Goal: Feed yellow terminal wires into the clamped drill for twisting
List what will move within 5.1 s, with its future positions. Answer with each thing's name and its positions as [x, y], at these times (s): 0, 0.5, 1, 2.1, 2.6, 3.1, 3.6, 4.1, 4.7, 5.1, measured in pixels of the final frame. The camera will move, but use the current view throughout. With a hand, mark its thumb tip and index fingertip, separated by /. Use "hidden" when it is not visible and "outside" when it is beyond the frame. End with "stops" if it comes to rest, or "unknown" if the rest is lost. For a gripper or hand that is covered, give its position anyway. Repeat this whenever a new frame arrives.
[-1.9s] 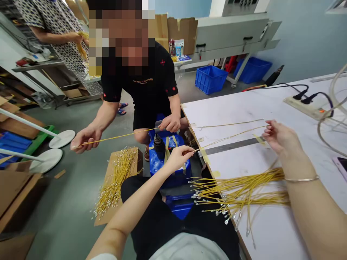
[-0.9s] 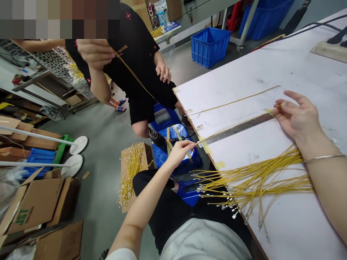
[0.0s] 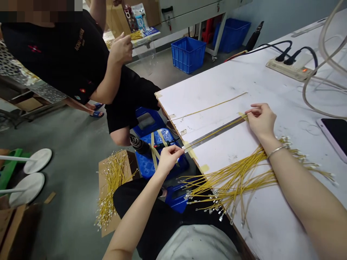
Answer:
yellow terminal wire: [215, 131] [215, 131] [216, 131] [216, 131] [215, 132] [211, 131] [188, 132] [164, 132] [160, 126] [161, 123]
left hand: [185, 149]/[183, 154] [187, 148]/[182, 155] [188, 147]/[182, 155] [183, 151]/[183, 153] [183, 151]/[183, 154] [181, 151]/[181, 154] [152, 156]/[154, 158] [124, 157]/[128, 158] [125, 147]/[126, 149] [126, 142]/[128, 144]

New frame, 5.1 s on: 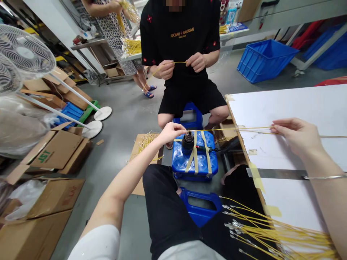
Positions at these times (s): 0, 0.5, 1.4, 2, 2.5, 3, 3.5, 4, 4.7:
yellow terminal wire: [229, 129] [227, 128] [229, 128] [229, 129] [229, 129] [243, 129] [339, 150] [338, 149] [323, 148]
left hand: [187, 132]/[186, 134] [184, 131]/[185, 132] [184, 132]/[187, 131] [185, 132]/[185, 133] [184, 133]/[185, 135] [187, 137]/[190, 137] [232, 150]/[248, 149] [254, 145]/[268, 143] [285, 177]/[297, 174]
right hand: [273, 127]/[274, 123] [277, 127]/[270, 127] [276, 125]/[276, 129] [275, 126]/[279, 131] [274, 127]/[278, 132] [301, 121]/[309, 129] unknown

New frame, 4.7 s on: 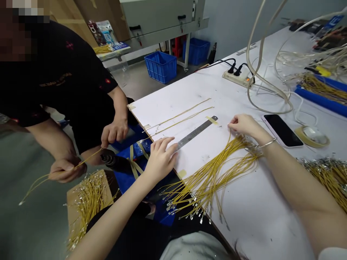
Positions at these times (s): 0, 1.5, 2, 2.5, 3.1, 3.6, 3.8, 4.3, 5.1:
yellow terminal wire: hidden hidden [161, 138] [183, 135] [188, 135] [191, 136] stops

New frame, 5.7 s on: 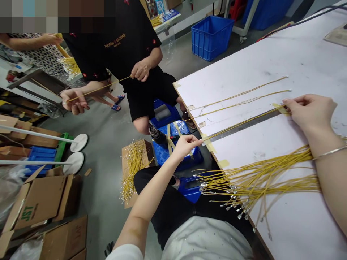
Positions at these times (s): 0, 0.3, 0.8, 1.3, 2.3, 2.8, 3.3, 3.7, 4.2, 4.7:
yellow terminal wire: [243, 123] [242, 123] [242, 123] [240, 124] [217, 119] [174, 120] [178, 115] stops
left hand: [206, 141]/[198, 146] [201, 142]/[198, 144] [200, 142]/[199, 144] [200, 142]/[199, 145] [173, 142]/[174, 144] [144, 141]/[145, 143] [144, 133]/[144, 134] [144, 133]/[146, 134] [145, 131]/[148, 132] [144, 131]/[146, 130]
right hand: [282, 103]/[286, 104] [282, 103]/[286, 104] [282, 103]/[288, 105] [283, 103]/[287, 105] [261, 93]/[266, 95] unknown

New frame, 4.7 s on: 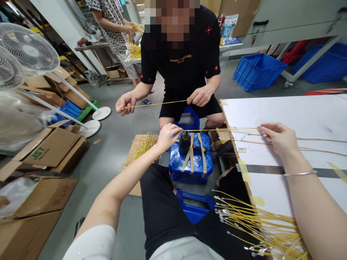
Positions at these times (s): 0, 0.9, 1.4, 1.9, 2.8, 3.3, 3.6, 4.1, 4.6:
yellow terminal wire: [221, 129] [224, 129] [258, 129] [335, 146] [289, 153] [291, 153] stops
left hand: [183, 131]/[183, 131] [179, 130]/[183, 132] [193, 134]/[197, 135] [238, 141]/[249, 143] [242, 145]/[244, 146] [236, 149]/[246, 144] [237, 154]/[246, 145] stops
right hand: [257, 128]/[261, 126] [265, 131]/[270, 127] [324, 127]/[335, 119] outside outside outside outside stops

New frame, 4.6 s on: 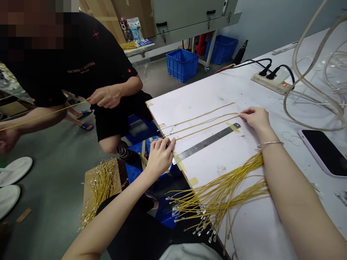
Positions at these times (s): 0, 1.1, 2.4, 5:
left hand: [170, 150]/[175, 139] [178, 155]/[184, 147] [177, 162]/[180, 155] unknown
right hand: [238, 115]/[240, 114] [263, 153]/[265, 150] [317, 156]/[307, 149] unknown

